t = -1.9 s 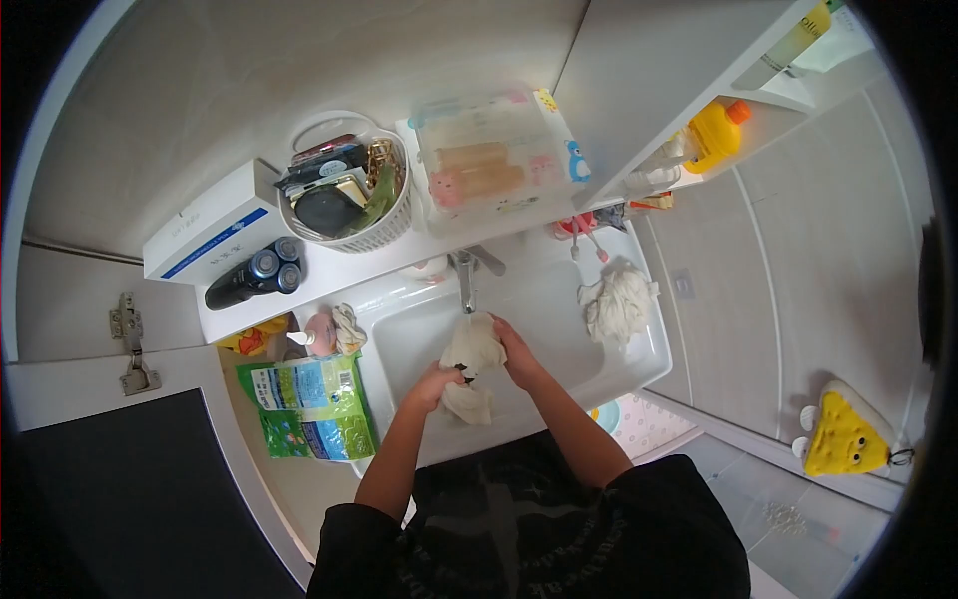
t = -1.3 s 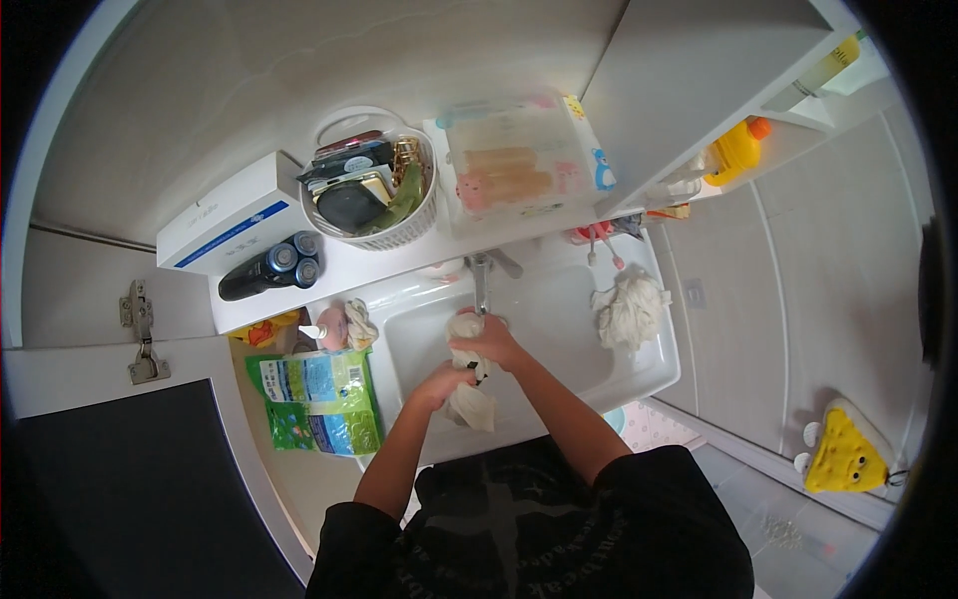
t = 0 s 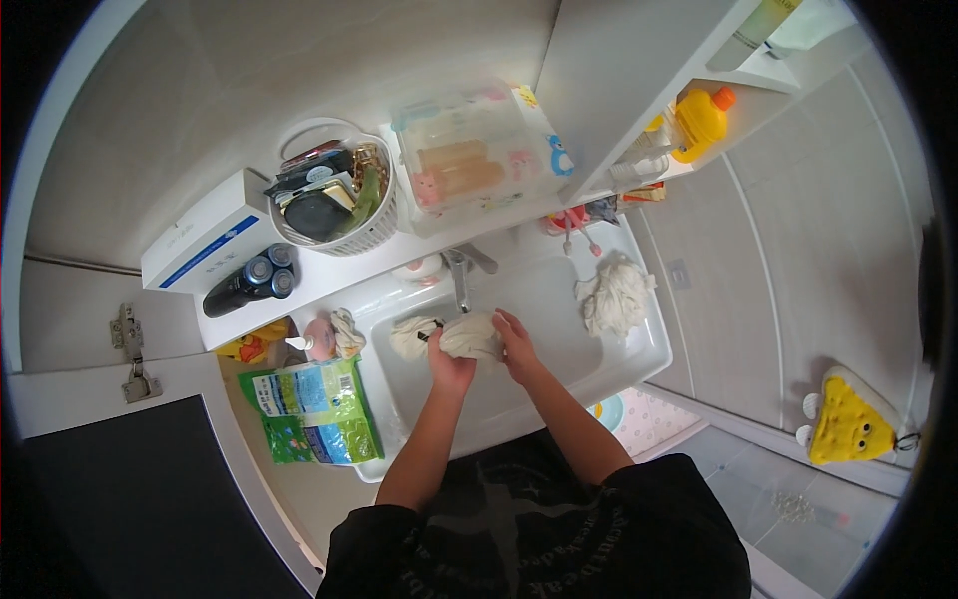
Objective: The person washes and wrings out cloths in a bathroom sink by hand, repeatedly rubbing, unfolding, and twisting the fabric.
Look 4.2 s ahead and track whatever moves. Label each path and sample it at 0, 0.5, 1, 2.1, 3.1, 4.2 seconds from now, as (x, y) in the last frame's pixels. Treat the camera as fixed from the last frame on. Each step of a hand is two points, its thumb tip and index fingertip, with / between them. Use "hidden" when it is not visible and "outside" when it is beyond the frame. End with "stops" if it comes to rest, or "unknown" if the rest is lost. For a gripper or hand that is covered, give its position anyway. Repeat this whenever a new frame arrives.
cream cloth with black print: (449, 337) (431, 349) (442, 346) (452, 345) (416, 347) (416, 347)
plain cream cloth: (615, 297) (615, 297) (615, 297) (615, 297) (527, 333) (470, 366)
left hand: (443, 327)/(463, 315) (450, 337)/(466, 327) (459, 340)/(471, 334) (460, 345)/(460, 344) (472, 359)/(453, 328) (466, 347)/(452, 356)
right hand: (499, 316)/(496, 309) (444, 339)/(456, 322) (462, 333)/(462, 319) (541, 326)/(545, 309) (523, 343)/(544, 312) (470, 341)/(483, 327)

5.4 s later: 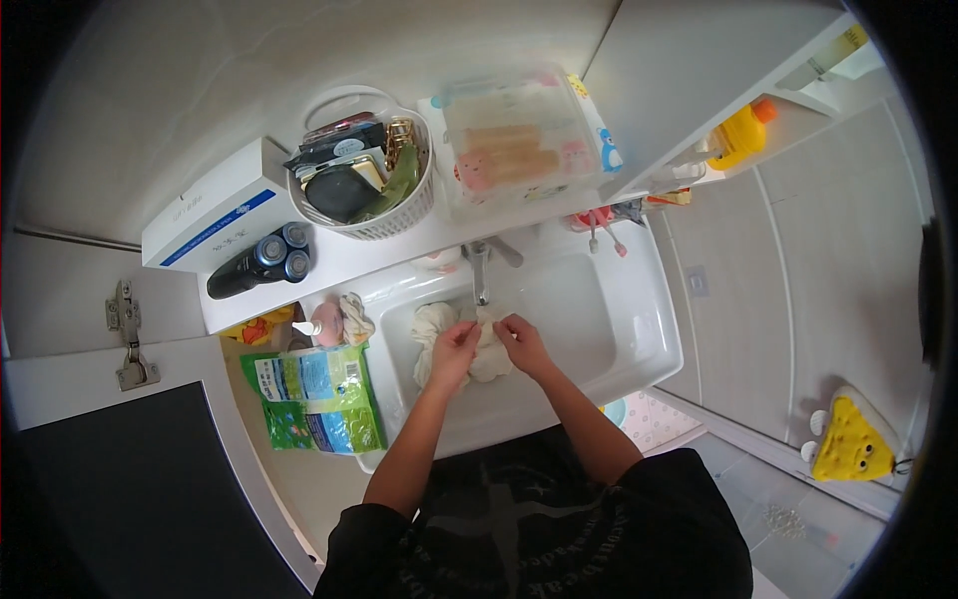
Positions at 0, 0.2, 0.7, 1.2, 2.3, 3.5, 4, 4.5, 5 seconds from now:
plain cream cloth: (488, 353) (487, 351) (487, 349) (486, 354) (485, 359) (488, 347) (486, 339) (493, 358) (474, 339)
left hand: (484, 332)/(483, 318) (480, 323)/(481, 321) (469, 317)/(473, 318) (482, 329)/(478, 323) (484, 314)/(483, 320) (480, 314)/(486, 319) (446, 310)/(456, 305) (484, 315)/(483, 320) (445, 312)/(464, 314)
right hand: (499, 330)/(499, 329) (494, 319)/(490, 328) (493, 310)/(486, 310) (493, 321)/(488, 315) (488, 308)/(481, 324) (496, 313)/(496, 304) (505, 333)/(504, 321) (497, 311)/(493, 323) (482, 335)/(481, 314)

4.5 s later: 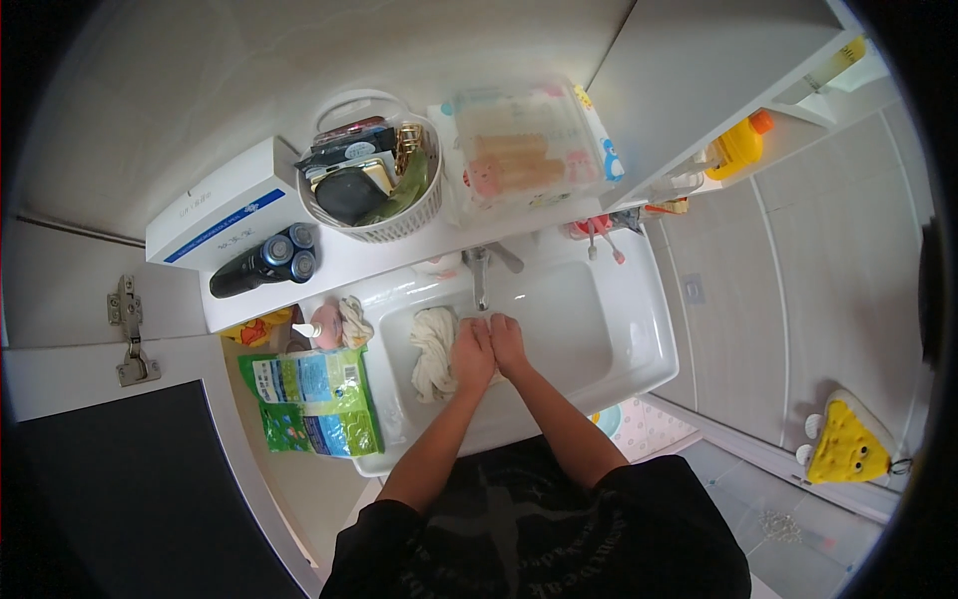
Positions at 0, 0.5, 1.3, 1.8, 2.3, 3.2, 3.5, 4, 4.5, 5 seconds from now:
plain cream cloth: (491, 362) (472, 344) (480, 350) (480, 342) (461, 346) (478, 338) (500, 336) (473, 338) stops
left hand: (483, 320)/(481, 325) (443, 316)/(462, 319) (473, 328)/(478, 335) (455, 323)/(468, 329) (429, 327)/(449, 317) (461, 350)/(453, 338) (470, 341)/(486, 343) (434, 342)/(463, 316) (436, 344)/(464, 317) (413, 338)/(440, 315)
right hand: (495, 316)/(491, 328) (480, 340)/(479, 319) (495, 306)/(485, 316) (508, 299)/(496, 316) (478, 357)/(483, 331) (509, 331)/(502, 311) (480, 356)/(472, 335) (501, 319)/(497, 314) (505, 322)/(483, 343) (526, 322)/(523, 326)

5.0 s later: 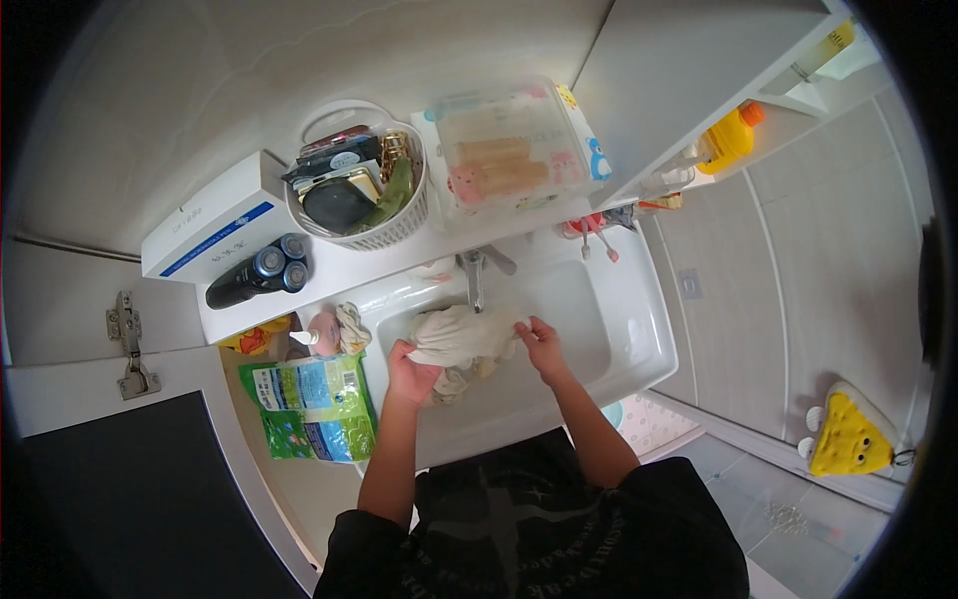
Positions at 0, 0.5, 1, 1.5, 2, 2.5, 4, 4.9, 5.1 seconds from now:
cream cloth with black print: (448, 385) (448, 385) (448, 385) (448, 385) (448, 385) (448, 385) (448, 385) (428, 338) (429, 339)
plain cream cloth: (465, 337) (486, 330) (479, 344) (489, 365) (479, 360) (483, 359) (491, 351) (543, 335) (596, 314)
left hand: (410, 342)/(436, 319) (426, 342)/(433, 335) (456, 335)/(477, 328) (464, 338)/(487, 338) (447, 328)/(470, 321) (462, 324)/(473, 329) (457, 304)/(459, 320) (456, 338)/(444, 320) (450, 360)/(430, 334)
right hand: (521, 323)/(519, 327) (563, 310)/(561, 306) (499, 359)/(493, 352) (500, 329)/(480, 333) (494, 346)/(483, 337) (476, 326)/(471, 325) (507, 321)/(478, 322) (560, 321)/(549, 315) (612, 303)/(607, 296)

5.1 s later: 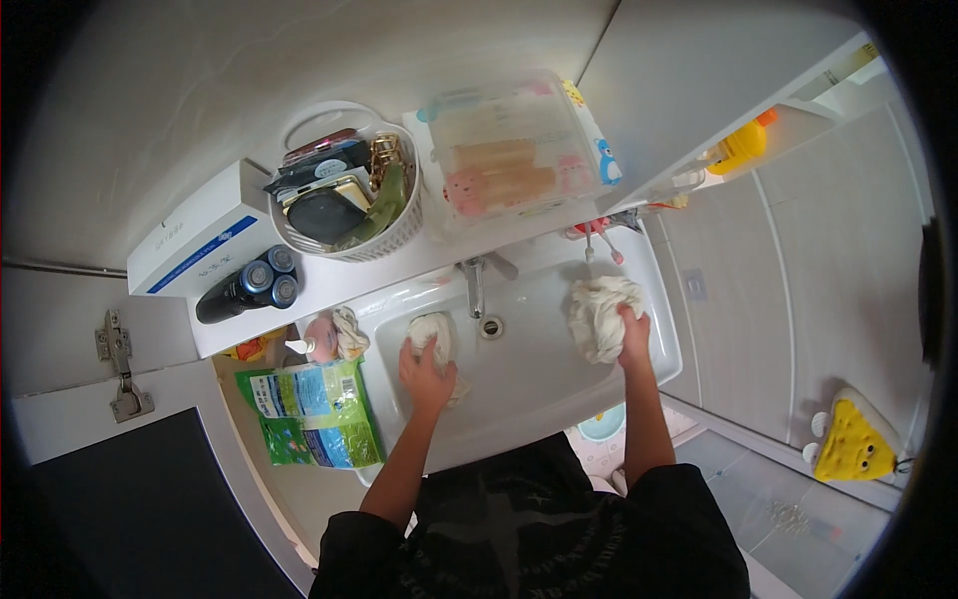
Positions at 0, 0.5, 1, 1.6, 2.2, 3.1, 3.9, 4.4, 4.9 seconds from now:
cream cloth with black print: (431, 343) (457, 352) (491, 344) (483, 352) (481, 380) (471, 329) (466, 368) (474, 349) (483, 343)
left hand: (453, 363)/(432, 337) (459, 369)/(440, 335) (486, 362)/(470, 317) (498, 368)/(461, 313) (499, 354)/(485, 341) (431, 328)/(447, 306) (447, 352)/(469, 339) (468, 350)/(464, 332) (492, 351)/(469, 320)
right hand: (619, 305)/(613, 298) (652, 296)/(658, 303) (624, 307)/(646, 289) (482, 338)/(483, 319) (465, 326)/(481, 331) (523, 331)/(509, 333) (469, 339)/(469, 330) (504, 337)/(507, 327) (524, 319)/(525, 279)

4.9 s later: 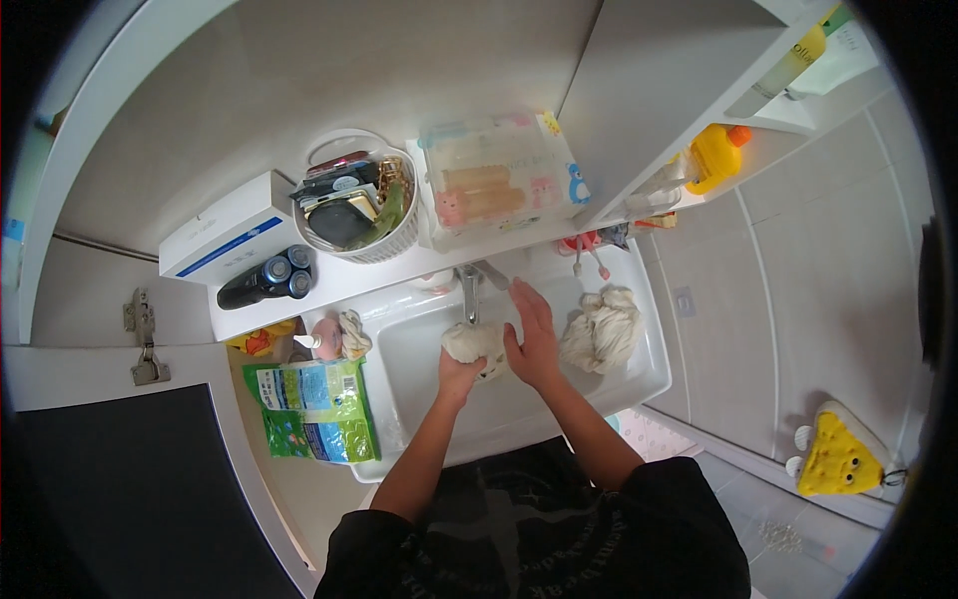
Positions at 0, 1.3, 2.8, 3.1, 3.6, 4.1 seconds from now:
cream cloth with black print: (474, 347) (465, 367) (465, 381) (469, 387) (489, 381) (495, 384)
plain cream cloth: (602, 329) (602, 329) (526, 336) (524, 327) (625, 334) (628, 332)
left hand: (485, 358)/(465, 327) (465, 377)/(445, 339) (458, 403)/(457, 395) (462, 405)/(459, 395) (477, 396)/(475, 386) (470, 384)/(469, 372)
right hand: (514, 326)/(515, 289) (495, 360)/(496, 364) (515, 362)/(524, 312) (520, 349)/(524, 314) (618, 343)/(636, 320) (619, 350)/(632, 322)

